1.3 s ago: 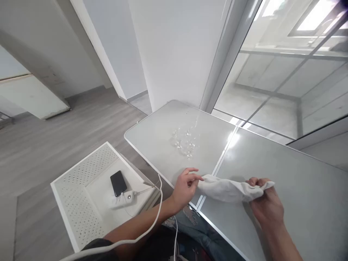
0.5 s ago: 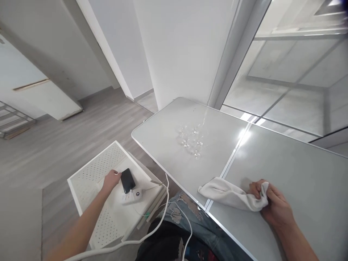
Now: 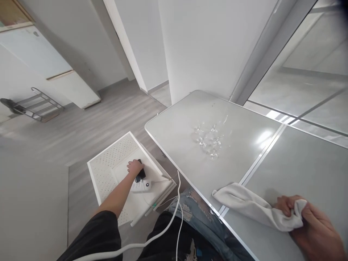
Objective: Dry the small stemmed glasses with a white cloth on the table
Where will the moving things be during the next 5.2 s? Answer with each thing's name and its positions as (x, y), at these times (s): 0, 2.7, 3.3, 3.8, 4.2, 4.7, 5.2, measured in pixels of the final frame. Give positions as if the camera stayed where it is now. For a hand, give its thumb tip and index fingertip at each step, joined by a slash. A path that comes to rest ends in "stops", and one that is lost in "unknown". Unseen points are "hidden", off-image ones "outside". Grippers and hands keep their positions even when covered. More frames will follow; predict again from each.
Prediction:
white cloth: (259, 208) (249, 203) (253, 204) (268, 211) (292, 242) (269, 233) (264, 243)
right hand: (298, 202)/(294, 210) (297, 200)/(283, 211) (329, 208)/(305, 211) (341, 219)/(307, 218) (341, 247)/(304, 234) (269, 256)/(269, 216) (300, 257)/(305, 241)

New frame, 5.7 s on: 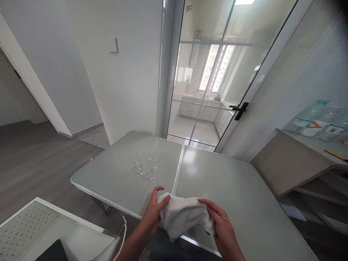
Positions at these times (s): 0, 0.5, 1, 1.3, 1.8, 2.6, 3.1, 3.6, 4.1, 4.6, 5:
white cloth: (185, 215) (196, 219) (191, 208) (197, 215) (206, 223) (211, 218) (217, 230) (213, 195) (210, 190) (216, 205) (218, 208)
small clear stemmed glass: (152, 172) (152, 172) (152, 172) (152, 172) (152, 172) (197, 214) (206, 228) (205, 192) (205, 188) (209, 202) (210, 206)
left hand: (169, 195)/(165, 190) (173, 210)/(177, 208) (187, 214)/(191, 210) (186, 222)/(196, 225) (158, 174)/(151, 170) (191, 220)/(196, 206) (206, 220)/(203, 233) (206, 188)/(200, 200) (205, 197)/(206, 187) (211, 204)/(204, 206) (211, 205)/(206, 211)
right hand: (207, 203)/(201, 198) (205, 221)/(202, 221) (193, 210)/(191, 211) (196, 212)/(192, 205) (212, 218)/(208, 215) (207, 211)/(203, 197) (221, 219)/(212, 209) (216, 186)/(207, 181) (211, 180)/(207, 181) (218, 199)/(211, 195) (220, 197)/(214, 196)

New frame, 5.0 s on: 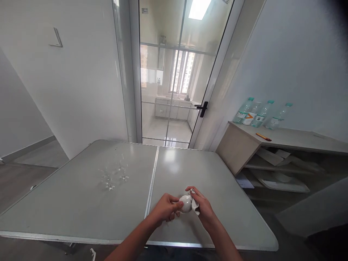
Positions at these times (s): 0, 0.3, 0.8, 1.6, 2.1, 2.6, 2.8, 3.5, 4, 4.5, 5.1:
white cloth: (191, 203) (187, 202) (187, 185) (184, 203) (184, 209) (187, 190) (188, 184) (174, 181) (173, 180) (181, 183) (173, 183)
small clear stemmed glass: (184, 204) (182, 202) (180, 196) (179, 201) (179, 200) (184, 192) (185, 189) (174, 186) (171, 181) (177, 184) (171, 178)
left hand: (184, 202)/(181, 209) (178, 200)/(178, 211) (176, 203)/(174, 197) (173, 208)/(171, 198) (173, 202)/(173, 199) (178, 194)/(177, 196) (178, 191)/(176, 194) (174, 189)/(174, 192) (169, 181)/(171, 190) (174, 189)/(174, 192) (172, 187)/(172, 193)
right hand: (191, 192)/(187, 192) (188, 196)/(183, 193) (189, 183)/(187, 180) (180, 202)/(173, 200) (177, 195)/(183, 202) (190, 198)/(181, 193) (190, 176)/(181, 182) (174, 181)/(172, 183) (178, 176)/(175, 166) (175, 174)/(172, 180) (170, 183)/(172, 174)

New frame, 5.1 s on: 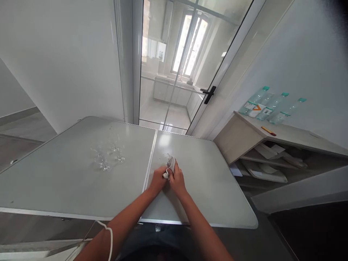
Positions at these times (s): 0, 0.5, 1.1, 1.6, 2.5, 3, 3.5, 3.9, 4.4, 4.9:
white cloth: (170, 168) (173, 183) (173, 183) (176, 180) (171, 168) (168, 176) (168, 187) (173, 184) (176, 174) (179, 173)
small clear stemmed glass: (169, 164) (169, 168) (168, 168) (168, 169) (164, 165) (161, 166) (163, 170) (165, 169) (164, 168) (173, 177)
left hand: (169, 172)/(168, 177) (171, 168)/(171, 163) (166, 165)/(168, 160) (164, 165)/(168, 160) (165, 165)/(165, 157) (163, 165)/(164, 157) (166, 166)/(168, 161) (165, 168)/(167, 160) (168, 170)/(165, 157) (177, 184)/(178, 170)
right hand: (168, 169)/(170, 160) (174, 174)/(172, 178) (171, 174)/(169, 182) (174, 171)/(171, 179) (168, 174)/(169, 176) (167, 176)/(166, 178) (165, 180)/(166, 183) (172, 175)/(170, 181) (181, 167)/(176, 170) (179, 170)/(178, 171)

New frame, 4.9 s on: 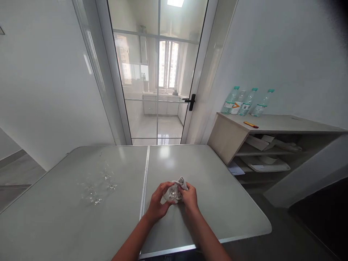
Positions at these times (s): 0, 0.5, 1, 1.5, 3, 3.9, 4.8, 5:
white cloth: (177, 188) (170, 192) (172, 190) (171, 191) (170, 195) (173, 192) (186, 205) (182, 204)
small clear stemmed glass: (171, 194) (170, 192) (174, 190) (173, 190) (168, 180) (174, 171) stops
small clear stemmed glass: (95, 196) (95, 196) (95, 196) (95, 196) (95, 196) (86, 202) (136, 189) (156, 166)
left hand: (174, 202)/(172, 186) (174, 201)/(171, 186) (173, 200)/(169, 184) (172, 198)/(169, 183) (164, 185)/(157, 175) (101, 200)/(79, 203) (140, 187)/(137, 182) (158, 173)/(157, 166)
right hand: (175, 185)/(175, 186) (172, 187)/(171, 182) (172, 186)/(171, 183) (171, 187)/(171, 184) (171, 197)/(166, 190) (176, 189)/(173, 180) (189, 199)/(186, 201) (182, 196)/(183, 207)

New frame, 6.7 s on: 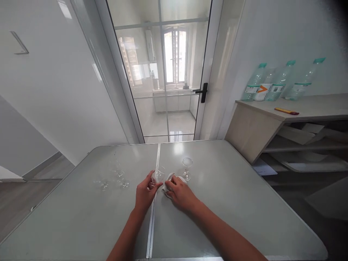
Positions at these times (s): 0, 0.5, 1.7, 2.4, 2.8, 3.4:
white cloth: (172, 184) (165, 200) (167, 191) (174, 184) (164, 187) (169, 193)
small clear stemmed glass: (157, 178) (158, 184) (153, 183) (158, 188) (160, 190) (167, 199)
left hand: (161, 183)/(155, 172) (158, 190)/(152, 179) (156, 188)/(148, 178) (160, 192)/(155, 180) (159, 193)/(158, 182) (162, 199)/(165, 188)
right hand: (170, 193)/(167, 190) (170, 199)/(166, 192) (176, 193)/(168, 192) (180, 176)/(180, 175) (172, 196)/(167, 186) (177, 204)/(162, 188)

